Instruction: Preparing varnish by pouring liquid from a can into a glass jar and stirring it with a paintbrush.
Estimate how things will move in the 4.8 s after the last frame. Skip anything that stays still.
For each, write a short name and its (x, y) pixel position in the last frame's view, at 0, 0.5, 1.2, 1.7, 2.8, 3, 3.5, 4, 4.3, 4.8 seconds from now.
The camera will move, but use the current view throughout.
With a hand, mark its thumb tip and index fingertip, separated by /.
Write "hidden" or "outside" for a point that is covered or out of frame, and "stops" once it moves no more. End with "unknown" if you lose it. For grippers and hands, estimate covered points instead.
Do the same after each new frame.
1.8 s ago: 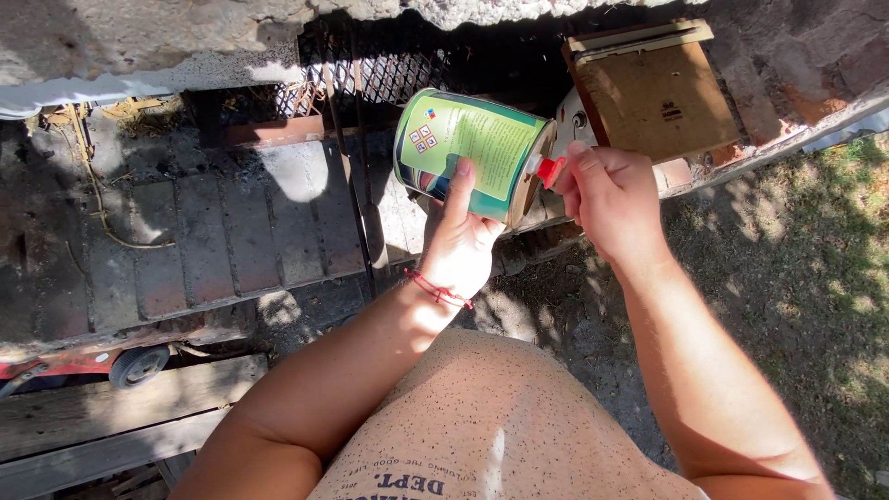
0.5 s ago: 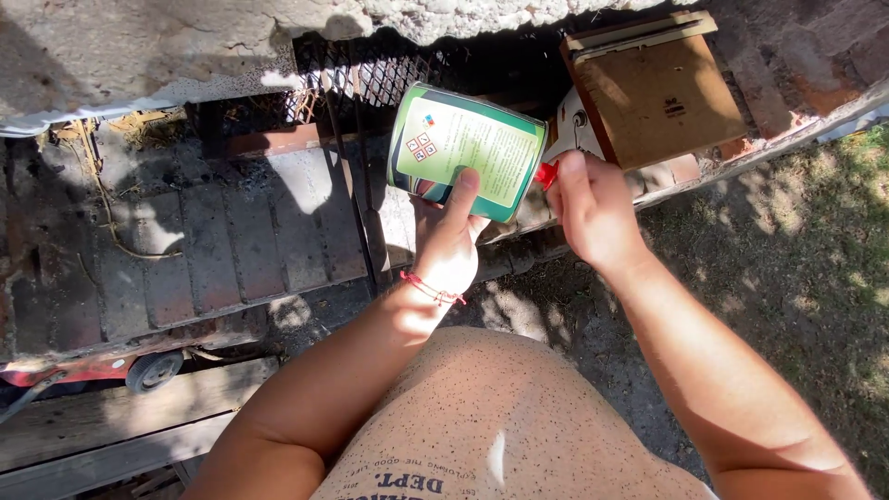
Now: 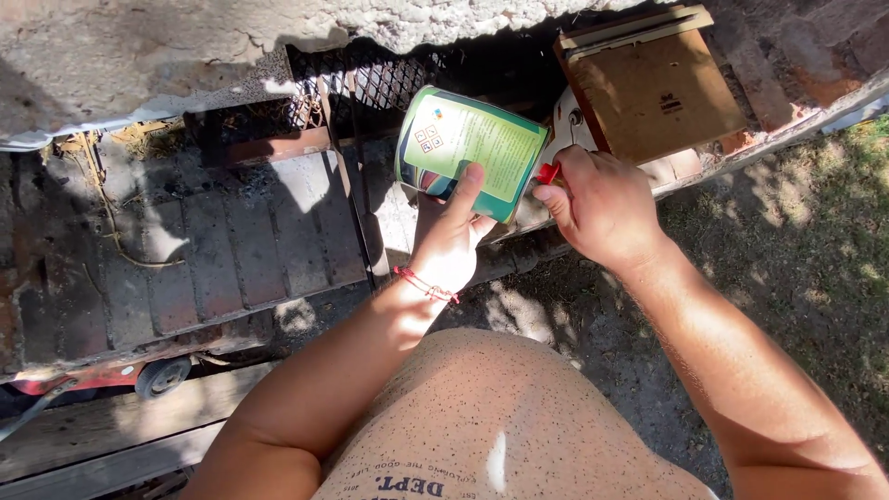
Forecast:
green metal can: (468, 151) (476, 132) (474, 133) (448, 100) (435, 59) (442, 72) (474, 55) stops
red screw cap: (547, 172) (557, 169) (551, 163) (476, 121) hidden hidden hidden hidden (491, 9) (491, 9)
glass jar: hidden hidden hidden (465, 213) (465, 213) (465, 213) (465, 213) (530, 248) (618, 308) (651, 383)
wooden-handled paintbrush: hidden hidden hidden (460, 214) (460, 214) (460, 214) (460, 214) (533, 256) (632, 326) (697, 402)
left hand: (473, 166)/(482, 163) (484, 163)/(439, 141) (484, 157)/(454, 149) (429, 66)/(444, 75) (458, 87)/(457, 72) (457, 89)/(471, 73) (436, 238)/(446, 177) (534, 272)/(549, 216) (618, 327)/(642, 274) (643, 395)/(683, 360)
right hand: (537, 187)/(563, 172) (596, 140)/(540, 220) (575, 134)/(549, 187) (595, 252)/(568, 263) outside outside (604, 477)/(599, 465) (609, 378)/(610, 360) (634, 374)/(638, 340) (700, 424)/(691, 410)

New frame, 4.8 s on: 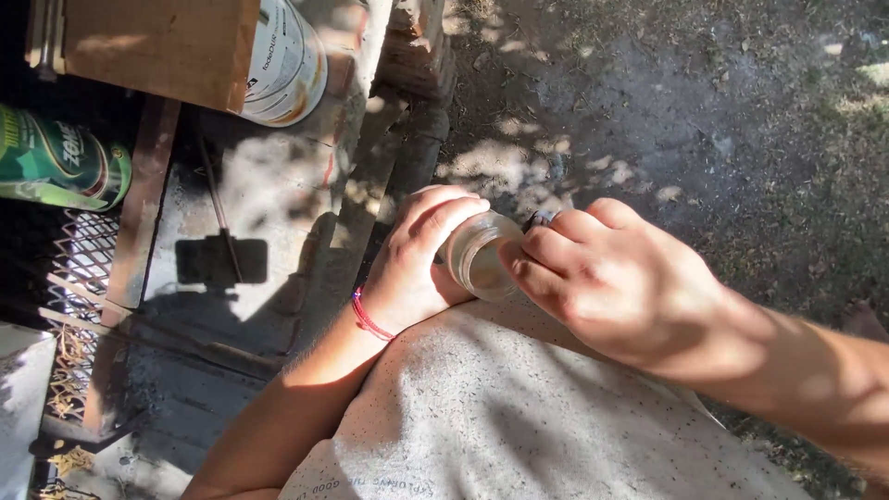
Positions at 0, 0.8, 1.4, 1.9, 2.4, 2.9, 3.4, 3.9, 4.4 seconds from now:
glass jar: (485, 254) (510, 244) (522, 241) (502, 243) (501, 253) (502, 259) stops
wooden-handled paintbrush: (500, 264) (544, 246) (540, 257) (513, 246) (520, 250) (522, 286) (499, 292) (527, 279) (552, 281)
left hand: (493, 267)/(481, 207) (523, 266)/(518, 199) (534, 265)/(528, 194) (518, 264)/(505, 194) (516, 266)/(499, 202) (510, 267)/(495, 212) (505, 275)/(494, 222) (489, 263)/(493, 215) (512, 271)/(492, 212)
right hand: (529, 272)/(516, 262) (554, 269)/(552, 266) (553, 280)/(559, 284) (545, 277)/(532, 264) (524, 291)/(542, 286) (556, 323)/(540, 294) (534, 315)/(512, 293) (551, 316)/(525, 275) (576, 296)/(576, 277)

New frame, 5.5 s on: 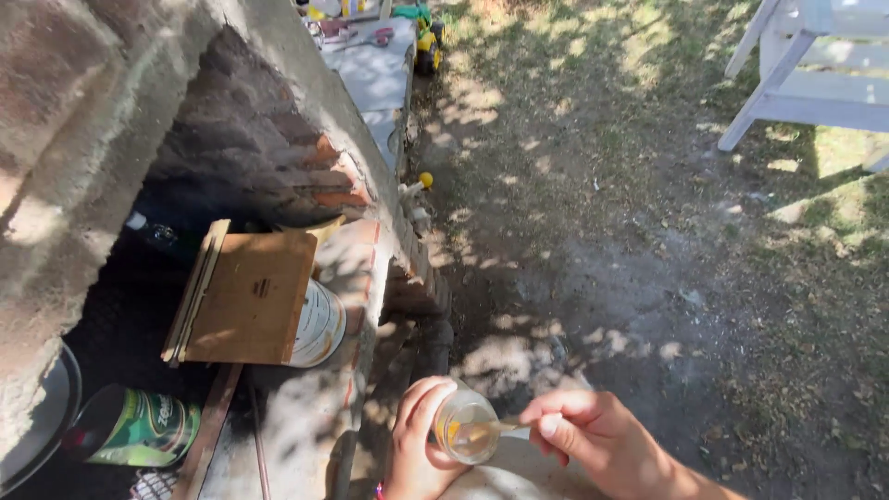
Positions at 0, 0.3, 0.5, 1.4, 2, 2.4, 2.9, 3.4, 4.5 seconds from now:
wooden-handled paintbrush: (493, 429) (507, 418) (503, 418) (475, 436) (468, 437) (471, 443) (471, 431) (481, 442) (493, 423)
left hand: (482, 438)/(450, 387) (443, 429)/(451, 381) (470, 430)/(451, 380) (463, 434)/(444, 385) (465, 437)/(445, 390) (463, 436)/(448, 390) (462, 425)/(454, 387) (449, 433)/(460, 395) (483, 444)/(462, 390)
right hand: (540, 420)/(526, 430) (530, 425)/(510, 387) (530, 420)/(531, 433) (512, 488)/(488, 446) (537, 468)/(502, 432) (534, 478)/(489, 455) (503, 470)/(474, 455) (540, 466)/(509, 475) (545, 460)/(528, 452)

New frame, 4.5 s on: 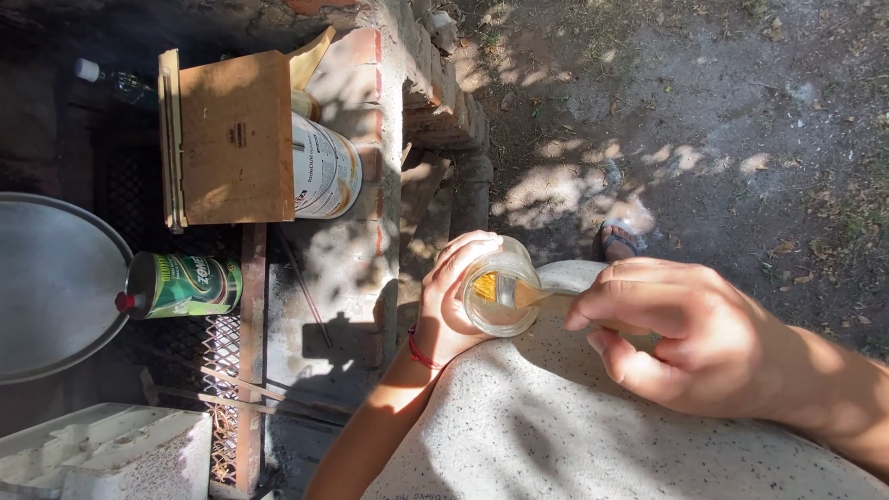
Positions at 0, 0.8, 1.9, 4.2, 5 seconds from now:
glass jar: (500, 287) (515, 289) (531, 292) (536, 280) (517, 287)
wooden-handled paintbrush: (531, 293) (538, 305) (565, 308) (572, 321) (551, 292)
left hand: (520, 304)/(495, 247) (523, 299)/(499, 244) (526, 290)/(510, 247) (523, 314)/(518, 257) (523, 304)/(488, 245)
right hand: (597, 334)/(575, 326) (600, 341)/(558, 335) (642, 325)/(609, 318) (634, 337)/(603, 324) (628, 280)/(609, 298)

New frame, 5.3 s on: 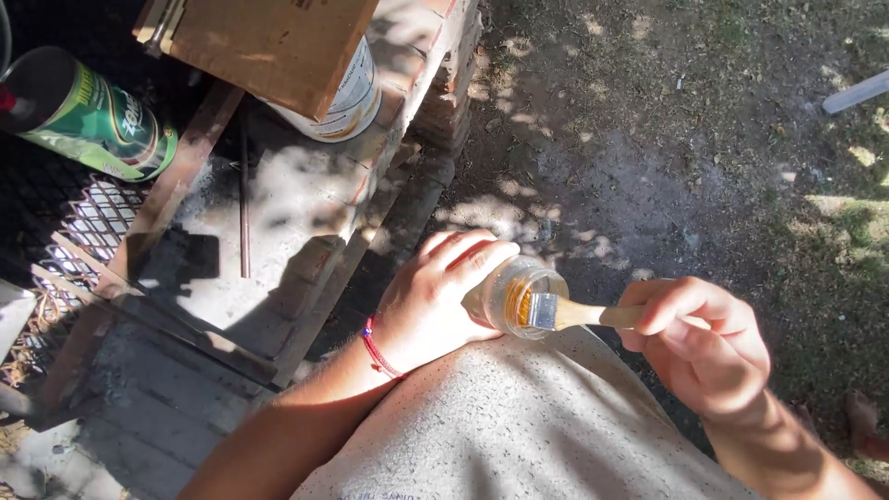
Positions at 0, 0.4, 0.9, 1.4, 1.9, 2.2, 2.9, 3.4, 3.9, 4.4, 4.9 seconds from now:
glass jar: (517, 296) (511, 298) (503, 310) (484, 337) (490, 351) (493, 332) (491, 323) (499, 320) (504, 316) (506, 309) (517, 312)
wooden-handled paintbrush: (583, 314) (588, 315) (572, 329) (535, 373) (518, 402) (532, 358) (511, 338) (505, 345) (536, 336) (527, 335) (554, 335)
left hand: (509, 317)/(511, 250) (503, 319)/(498, 253) (498, 335)/(496, 269) (485, 341)/(482, 298) (496, 360)/(495, 314) (496, 334)/(487, 285) (504, 326)/(489, 276) (504, 328)/(499, 281) (511, 323)/(505, 273) (510, 324)/(506, 267) (524, 324)/(521, 269)
right hand: (677, 325)/(650, 328) (685, 326)/(661, 331) (612, 366)/(602, 335) (600, 374)/(551, 360) (616, 411)/(553, 394) (595, 417)/(568, 385) (524, 376)/(531, 368) (519, 355)/(532, 363) (560, 358)/(541, 332) (552, 378)/(528, 350) (561, 348)/(563, 355)

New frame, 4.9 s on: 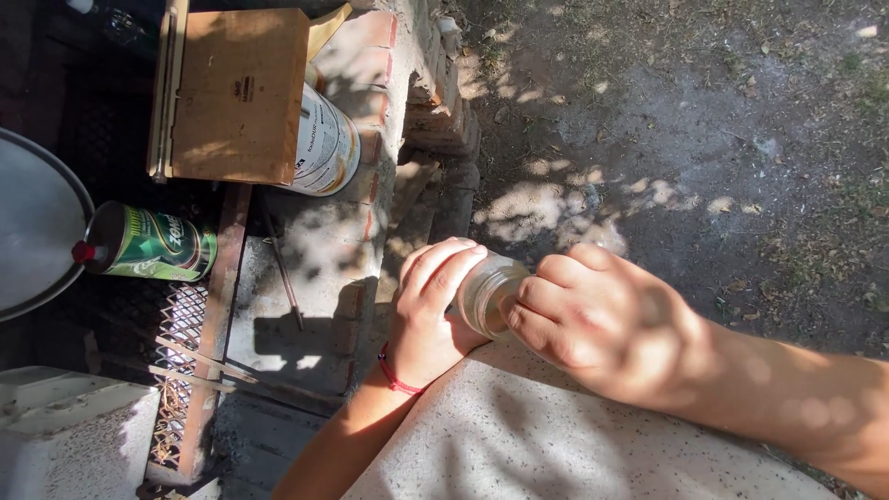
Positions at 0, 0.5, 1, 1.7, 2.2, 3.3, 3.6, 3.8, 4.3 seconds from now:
wooden-handled paintbrush: (508, 306) (502, 296) (516, 294) (547, 296) (536, 307) (552, 288) (552, 295) (544, 308) (558, 290)
left hand: (504, 302)/(479, 252) (505, 298)/(479, 247) (492, 296)/(473, 255) (495, 299)/(472, 255) (507, 313)/(477, 260) (492, 305)/(466, 258) (503, 315)/(468, 256) (495, 304)/(473, 257) (492, 308)/(451, 260)
right hand: (512, 316)/(529, 322) (515, 298)/(535, 305) (550, 301)/(530, 294) (611, 278)/(584, 285) (615, 282)/(563, 295) (596, 293)/(562, 267) (579, 317)/(563, 303) (599, 293)/(558, 289) (574, 318)/(567, 288)

